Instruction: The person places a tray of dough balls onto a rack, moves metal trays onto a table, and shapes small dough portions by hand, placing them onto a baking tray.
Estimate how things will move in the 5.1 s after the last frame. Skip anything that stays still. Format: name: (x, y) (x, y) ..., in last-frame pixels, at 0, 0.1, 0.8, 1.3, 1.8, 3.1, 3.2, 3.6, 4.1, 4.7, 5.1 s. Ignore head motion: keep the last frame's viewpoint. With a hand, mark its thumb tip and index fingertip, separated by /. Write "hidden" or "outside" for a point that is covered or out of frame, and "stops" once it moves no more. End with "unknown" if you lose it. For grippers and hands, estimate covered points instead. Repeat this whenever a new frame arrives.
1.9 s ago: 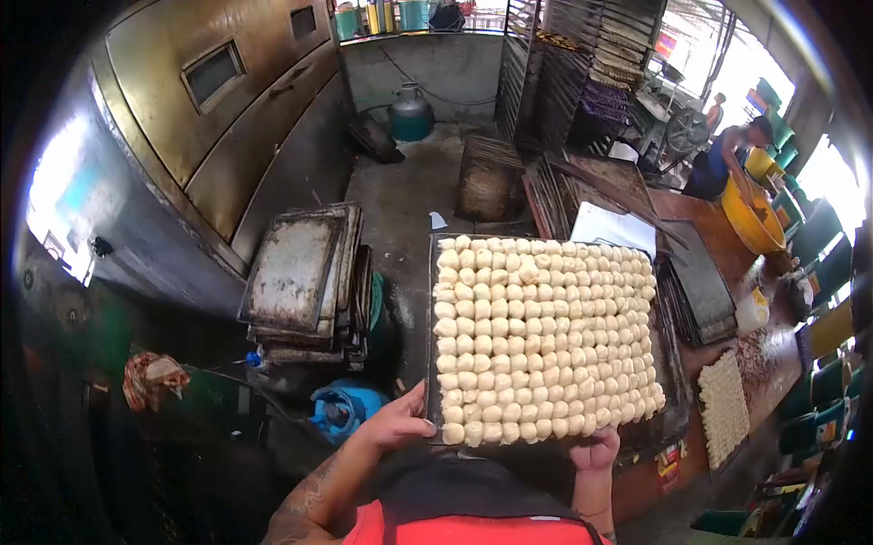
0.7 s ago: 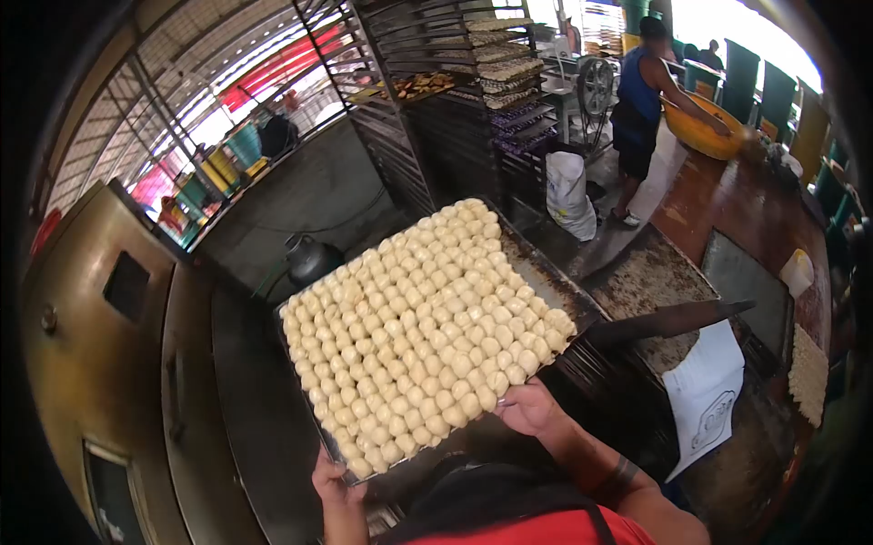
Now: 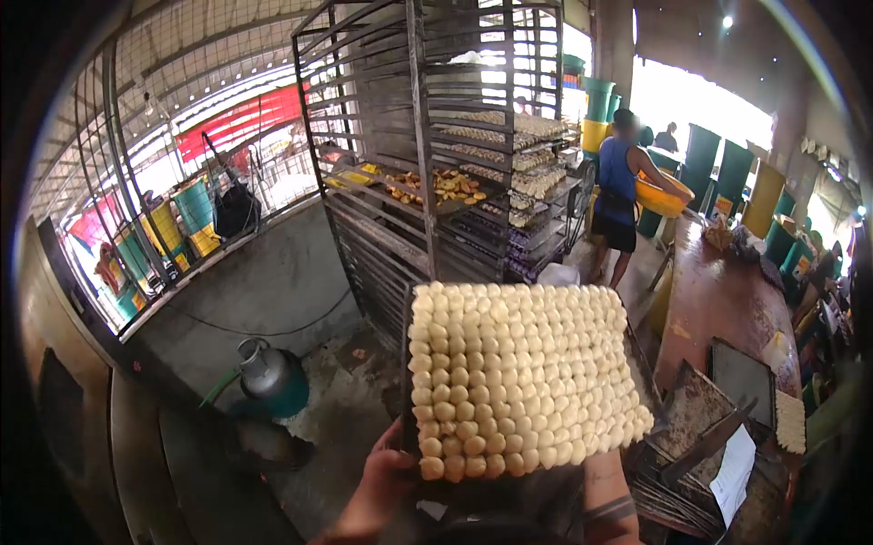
tray of dough balls: (525, 379) (529, 369) (549, 226) (536, 227) (480, 182) (485, 164) stops
white printed paper sheet: (734, 473) (734, 473) (734, 473) (734, 473) (734, 473) (734, 473) (734, 473) (734, 473) (725, 473) outside outside
long brown blade: (709, 441) (709, 441) (709, 441) (709, 441) (709, 441) (709, 441) (709, 441) (709, 441) (707, 412) (695, 519) (684, 539)
left hand: (403, 455)/(426, 404) (405, 434)/(425, 394) (456, 196)/(484, 189) (468, 186)/(482, 193) (471, 296)/(476, 298) (501, 411)/(505, 404) (535, 433)/(540, 425) (625, 487)/(628, 476) (726, 485)/(739, 463) (723, 544)/(741, 530) outside/(724, 543)
right hand: (625, 388)/(601, 361) (624, 382)/(602, 355) (626, 242)/(611, 225) (609, 244)/(603, 240) (522, 193)/(515, 195) outside (594, 543)/outside outside (766, 530)/(765, 529) outside outside

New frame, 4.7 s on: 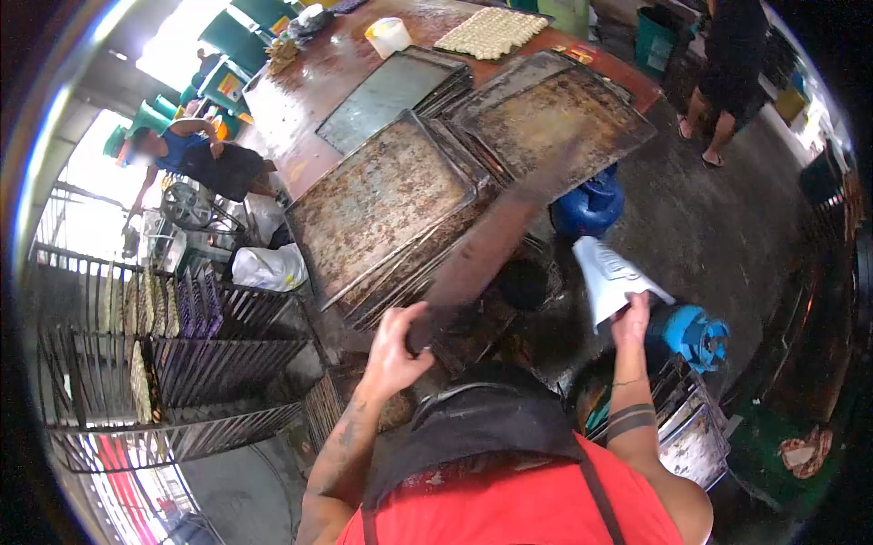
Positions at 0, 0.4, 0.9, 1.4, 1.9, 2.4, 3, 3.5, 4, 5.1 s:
white printed paper sheet: (614, 279) (525, 295) (516, 292) stops
long brown blade: (494, 243) (511, 269) (490, 320) (483, 286) (494, 279) (494, 279) (494, 279) (494, 279) hidden hidden
brown stained metal tray: (566, 125) (566, 125) (566, 125) (566, 125) (566, 125) (564, 134) (560, 148) (411, 207) (414, 198) (414, 198)
plain grey metal tray: (511, 84) (511, 84) (511, 84) (511, 84) (511, 84) (511, 84) (511, 84) (511, 84) (544, 123) (550, 102)
left hand: (424, 349)/(423, 306) (435, 374)/(438, 329) (435, 388)/(434, 353) (436, 363)/(435, 335) (481, 330)/(483, 312) (558, 193)/(560, 198) (553, 191)/(518, 178) (362, 326)/(360, 323) (564, 169)/(540, 172) (591, 102)/(564, 101)
right hand: (629, 295)/(632, 281) (532, 301)/(530, 300) (557, 365)/(558, 364) (584, 369)/(586, 365) (603, 292)/(605, 289) (655, 113)/(653, 116) (680, 163)/(667, 148) (542, 157)/(526, 136) (626, 101)/(630, 101) (648, 45)/(642, 45)

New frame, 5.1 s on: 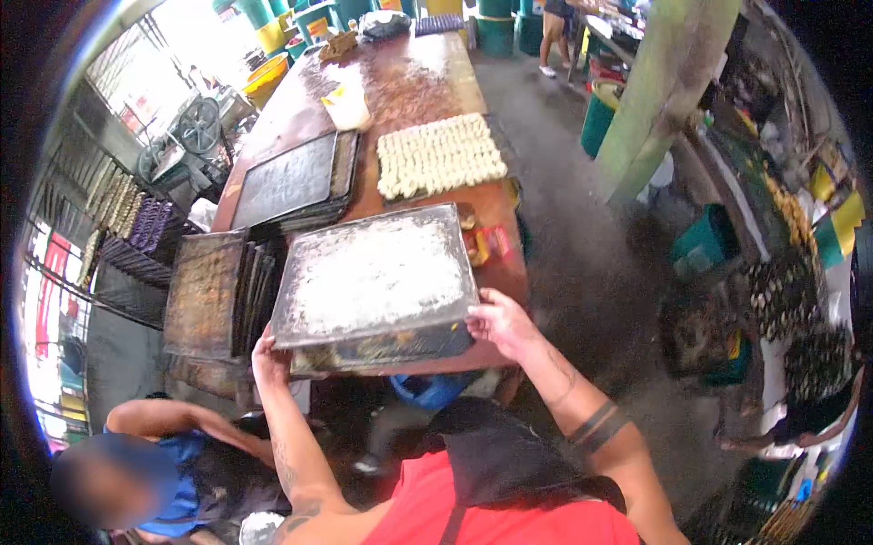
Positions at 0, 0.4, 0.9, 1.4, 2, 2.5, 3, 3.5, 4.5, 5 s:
plain grey metal tray: (375, 275) (570, 214) (627, 195) (555, 125) (479, 97) (459, 71) (444, 113) stops
dark tray with orange residue: (382, 349) (382, 349) (382, 349) (382, 349) (382, 349) (382, 349) (382, 349) (382, 349) (401, 308) (391, 335)
left hand: (271, 341)/(273, 318) (492, 224)/(491, 208) (604, 195)/(591, 184) (523, 112)/(519, 111) (503, 72)/(495, 74) (510, 70)/(506, 76) (553, 106)/(549, 115) (623, 233)/(615, 244) (528, 378)/(512, 395) (461, 403)/(450, 410)
right hand: (471, 307)/(469, 299) (671, 272)/(656, 258) (717, 232)/(701, 228) (640, 128)/(628, 128) (540, 50)/(530, 51) (517, 45)/(513, 45) (526, 82)/(522, 84) (568, 154)/(566, 161) (453, 250)/(441, 235) (446, 248)/(440, 238)

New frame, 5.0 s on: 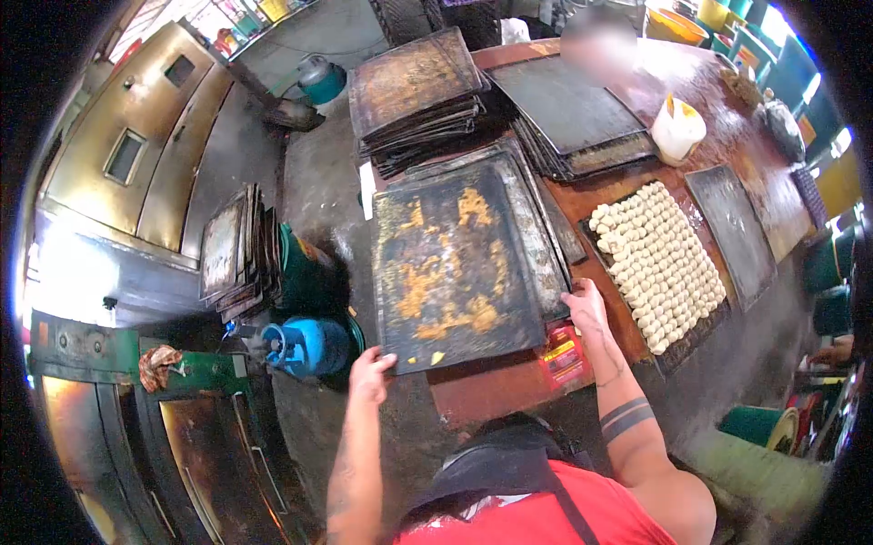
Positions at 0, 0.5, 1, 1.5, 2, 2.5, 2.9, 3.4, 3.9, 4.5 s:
dark tray with orange residue: (453, 268) (390, 324) (323, 315) (398, 287) (449, 274) (449, 274) (449, 274) (449, 274) (470, 295) (473, 279)
metal tray with round brown marks: (535, 232) (503, 244) (493, 267) (668, 351) (747, 307) (744, 252) (743, 245) (743, 235) stops
silver tray with orange residue: hidden hidden hidden hidden hidden hidden hidden hidden (322, 379) (294, 399)
left hand: (394, 357)/(390, 348) (301, 411)/(300, 378) (240, 448)/(243, 416) (328, 395)/(322, 366) (438, 385)/(409, 369) (473, 510)/(436, 507) (484, 510)/(449, 508) (391, 397)/(394, 386) (320, 436)/(321, 414) (266, 489)/(262, 462)
right hand: (564, 294)/(574, 283) (563, 295)/(570, 283) (578, 354)/(575, 313) (665, 505)/(687, 481) (778, 410)/(778, 413) (812, 309)/(808, 305) (787, 321)/(786, 314) (505, 420)/(497, 413) (490, 401)/(489, 396) (486, 373)/(485, 364)

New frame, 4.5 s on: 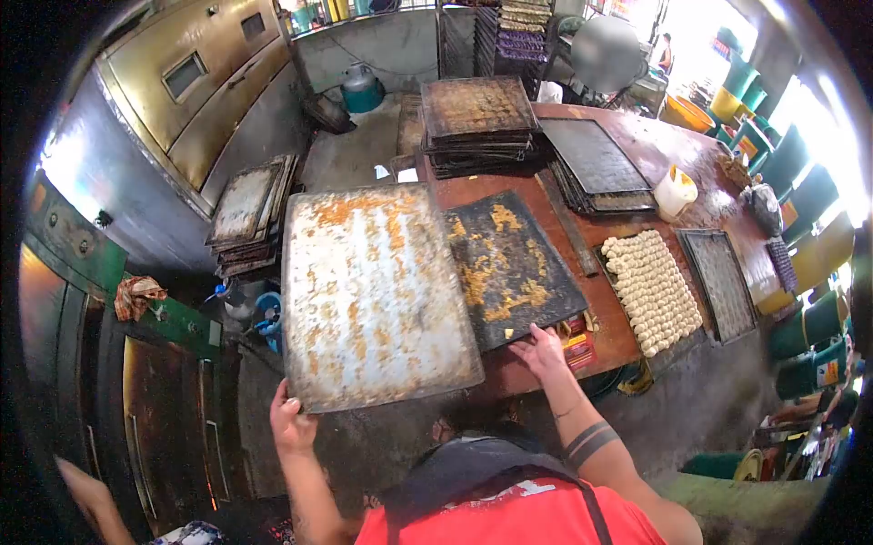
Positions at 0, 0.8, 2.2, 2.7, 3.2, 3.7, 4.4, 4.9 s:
brown stained metal tray: (476, 106) (476, 106) (476, 106) (476, 106) (473, 108) (546, 118) (556, 114) (556, 114)
dark tray with orange residue: (507, 270) (590, 265) hidden hidden hidden hidden hidden hidden
silver tray with orange residue: (375, 296) (550, 240) (591, 163) (591, 163) (591, 163) hidden hidden hidden
rust-speckled metal tray: hidden hidden hidden hidden hidden (466, 75) (480, 90) (489, 102)
left hand: (296, 402)/(297, 371) (506, 309)/(504, 299) (318, 335)/(315, 333) (300, 288)/(301, 288) (297, 233)/(298, 237) (356, 150)/(355, 154) (447, 63)/(449, 58) (440, 61)/(447, 64)
right hand: (537, 322)/(531, 320) (577, 286)/(577, 286) (446, 224)/(443, 228) (408, 152)/(421, 151) (438, 113)/(443, 116) (532, 113)/(538, 116) (465, 108)/(479, 117) (465, 96)/(472, 98)

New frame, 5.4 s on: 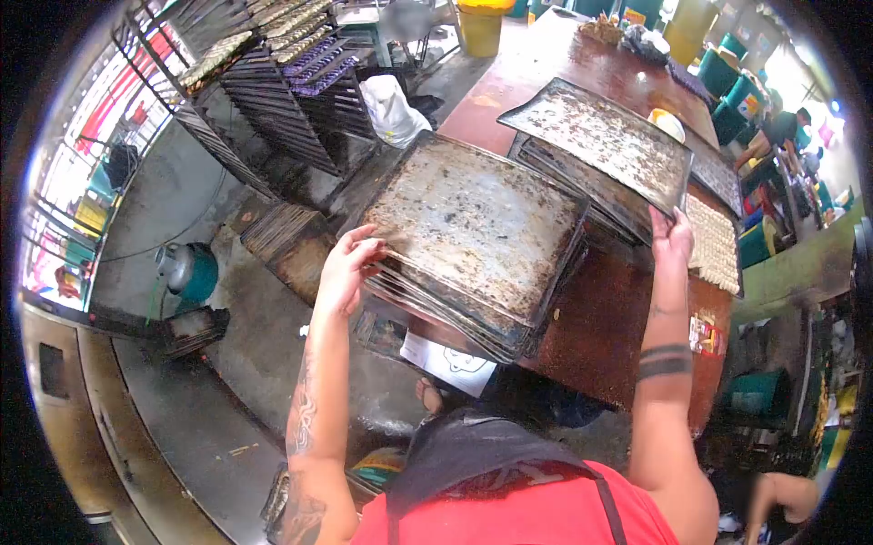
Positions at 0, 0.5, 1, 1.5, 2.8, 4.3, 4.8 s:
stack of worn metal trays: (471, 229) (475, 224) (471, 272) (492, 290) (722, 406) hidden (793, 315)
left hand: (374, 241)/(374, 229) (367, 221)/(348, 214) (390, 343)/(376, 332) (385, 311)/(380, 296) (644, 426)/(632, 404) unknown
right hand: (675, 208)/(668, 203) (544, 294)/(553, 282) (594, 328)/(597, 305) (586, 359)/(590, 345) (717, 429)/(705, 426) unknown

